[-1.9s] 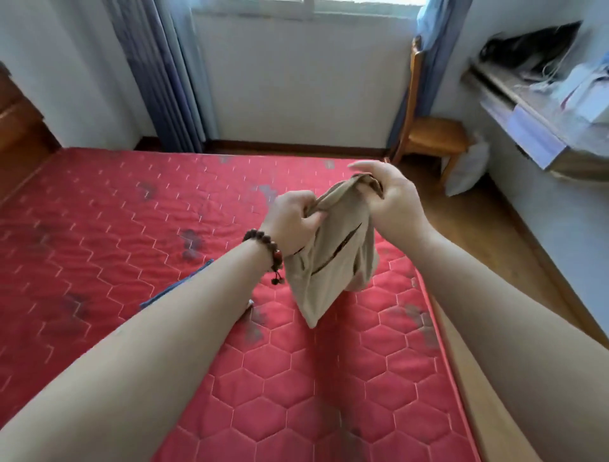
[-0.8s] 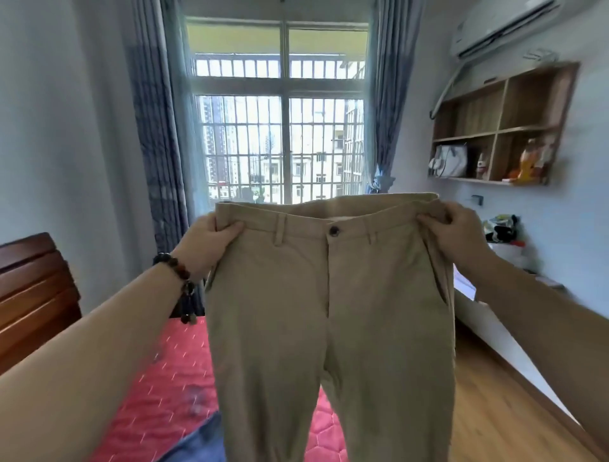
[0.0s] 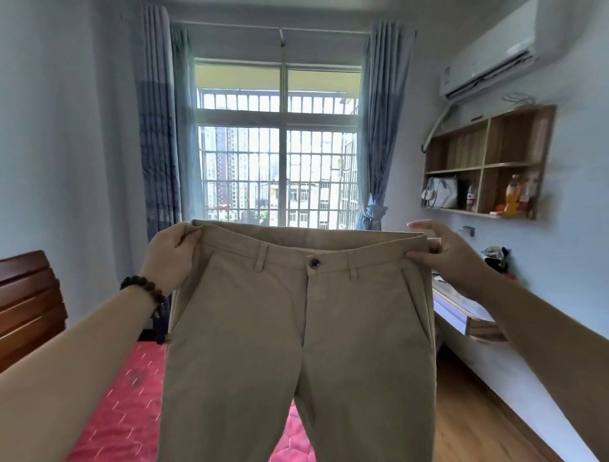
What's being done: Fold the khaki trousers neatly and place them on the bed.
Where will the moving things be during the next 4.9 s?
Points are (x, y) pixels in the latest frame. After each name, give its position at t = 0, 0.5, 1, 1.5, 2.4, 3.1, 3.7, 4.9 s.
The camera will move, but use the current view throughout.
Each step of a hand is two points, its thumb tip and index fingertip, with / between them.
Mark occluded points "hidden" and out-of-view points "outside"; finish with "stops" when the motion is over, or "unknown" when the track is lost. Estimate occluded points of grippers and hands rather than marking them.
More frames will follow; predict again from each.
khaki trousers: (301, 352) (317, 367) (296, 369) (291, 338) (295, 332) (284, 365) outside outside
left hand: (199, 229)/(203, 243) (232, 256)/(230, 263) (299, 232)/(303, 248) (255, 218)/(260, 219) (239, 206)/(235, 207) (214, 216)/(215, 219) (163, 405)/outside (254, 365)/(247, 374)
right hand: (409, 258)/(406, 237) (395, 251)/(406, 252) (303, 235)/(287, 247) (318, 247)/(315, 243) (343, 328)/(342, 323) (297, 234)/(304, 224) (350, 318)/(376, 313) (296, 362)/(303, 363)

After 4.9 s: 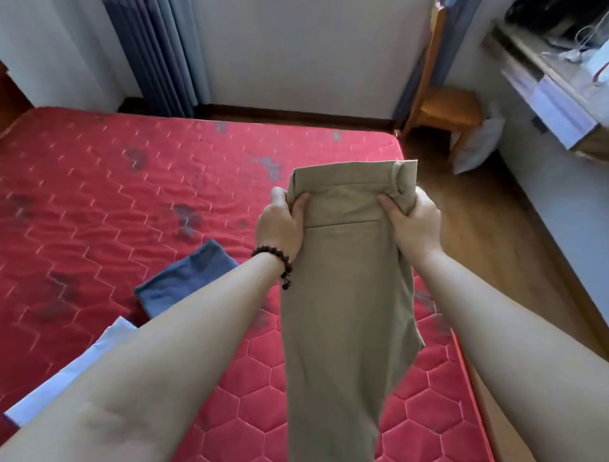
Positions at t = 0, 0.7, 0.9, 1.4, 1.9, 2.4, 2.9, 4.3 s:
khaki trousers: (347, 314) (325, 324) (325, 324) (321, 326) (321, 326) (321, 326) (321, 326) (323, 335)
left hand: (300, 191)/(288, 203) (294, 259)/(282, 265) (296, 258)/(286, 266) (313, 271)/(312, 257) (318, 325)/(316, 308) (318, 409)/(315, 387) outside/(321, 461) outside
right hand: (381, 194)/(390, 196) (337, 259)/(351, 253) (336, 258)/(343, 262) (316, 272)/(315, 260) (323, 326)/(324, 310) (324, 407)/(325, 384) outside/(333, 458) outside

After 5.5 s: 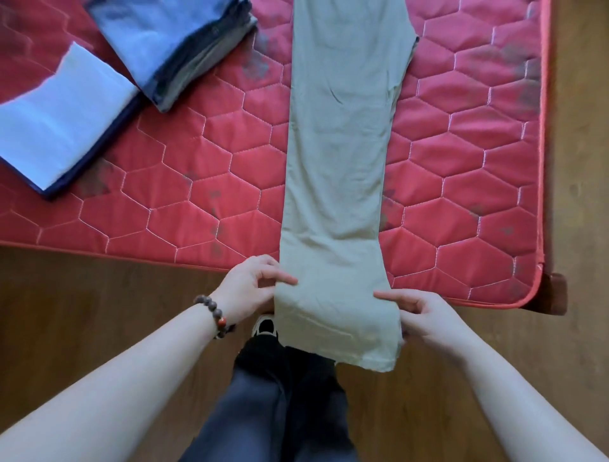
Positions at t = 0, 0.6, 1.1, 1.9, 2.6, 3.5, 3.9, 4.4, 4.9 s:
khaki trousers: (338, 162) (345, 84) (347, 75) (348, 71) (348, 90) (346, 88) (346, 88) (345, 101) (347, 99)
left hand: (276, 287)/(298, 281) (293, 116)/(295, 140) (305, 84)/(309, 67) (281, 120)/(304, 149) (287, 148)/(282, 147) (339, 104)/(333, 82) (338, 74)/(334, 44) (336, 36)/(321, 32) (337, 61)/(337, 52)
right hand: (389, 313)/(374, 296) (374, 115)/(368, 140) (375, 90)/(378, 79) (373, 142)/(365, 151) (379, 159)/(390, 150) (343, 98)/(345, 79) (344, 72)/(343, 49) (357, 45)/(374, 35) (347, 55)/(347, 39)

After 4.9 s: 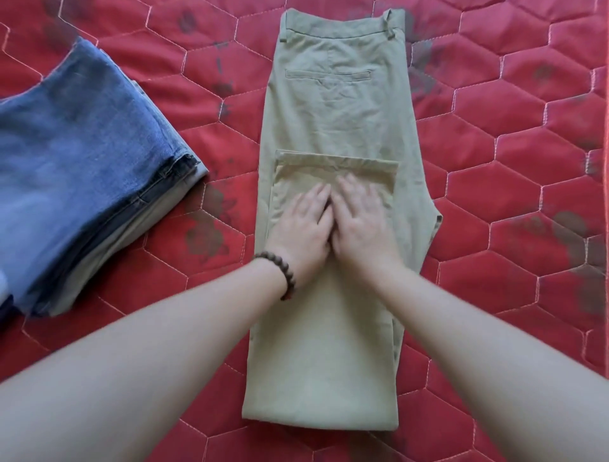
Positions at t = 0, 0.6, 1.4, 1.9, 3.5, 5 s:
khaki trousers: (338, 205) (338, 205) (340, 220) (337, 234) (333, 234) (341, 197)
left hand: (323, 231)/(324, 205) (323, 359)/(317, 308) (251, 385)/(249, 374) (259, 397)/(259, 397) (310, 231)/(316, 192) (279, 210)/(273, 228)
right hand: (339, 222)/(339, 193) (330, 351)/(332, 313) (380, 399)/(388, 388) (385, 401)/(382, 410) (355, 235)/(352, 196) (387, 226)/(376, 245)

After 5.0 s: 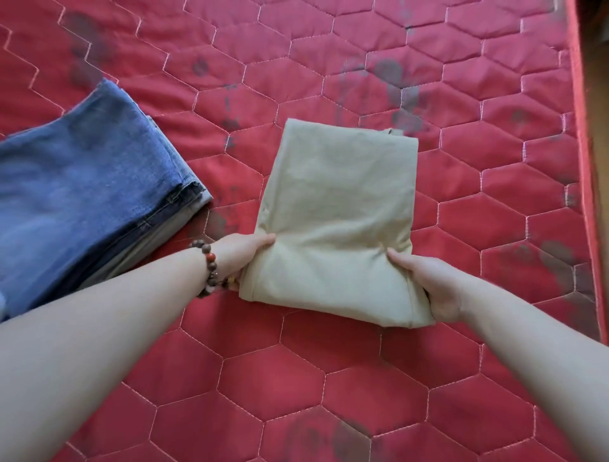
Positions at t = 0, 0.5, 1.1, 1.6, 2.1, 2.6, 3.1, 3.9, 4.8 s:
khaki trousers: (338, 224) (340, 220) (335, 217) (335, 227) (334, 224) (336, 204) (336, 204) (336, 204) (272, 288)
left hand: (279, 235)/(273, 253) (264, 216)/(254, 241) (261, 282)/(249, 283) (246, 288)/(254, 298) (242, 288)/(232, 273) (324, 263)/(324, 228) (326, 260)/(322, 224) (327, 261)/(323, 219) (257, 309)/(239, 271)
right hand: (383, 252)/(372, 271) (396, 220)/(399, 214) (409, 288)/(413, 305) (417, 301)/(419, 313) (419, 301)/(419, 301) (345, 249)/(347, 214) (287, 196)/(271, 177) (354, 166)/(351, 140) (327, 284)/(359, 257)

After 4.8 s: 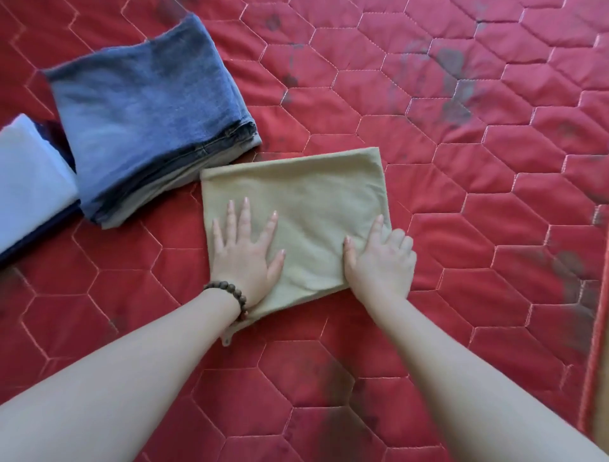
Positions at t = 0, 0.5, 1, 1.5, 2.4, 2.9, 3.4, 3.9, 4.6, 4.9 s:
khaki trousers: (300, 229) (267, 249) (267, 249) (267, 249) (267, 249) (267, 249) (267, 249) (267, 249) hidden hidden
folded stack with blue jeans on top: (152, 119) (152, 119) (152, 119) (152, 119) (148, 100) (239, 185) (267, 248) (259, 245) (224, 261) (224, 261)
left hand: (281, 246)/(272, 210) (236, 294)/(221, 245) (239, 298)/(229, 251) (107, 161)/(89, 139) (94, 99)/(66, 66) (172, 187)/(154, 136) (208, 247)/(200, 199) (199, 248)/(190, 198) (213, 227)/(201, 179) (217, 231)/(201, 175)
right hand: (347, 240)/(380, 225) (256, 263)/(260, 237) (301, 205)/(316, 177) (238, 123)/(252, 87) (205, 76)/(205, 41) (309, 200)/(330, 159) (335, 263)/(350, 225) (319, 261)/(343, 223) (250, 226)/(269, 185) (256, 227)/(282, 184)

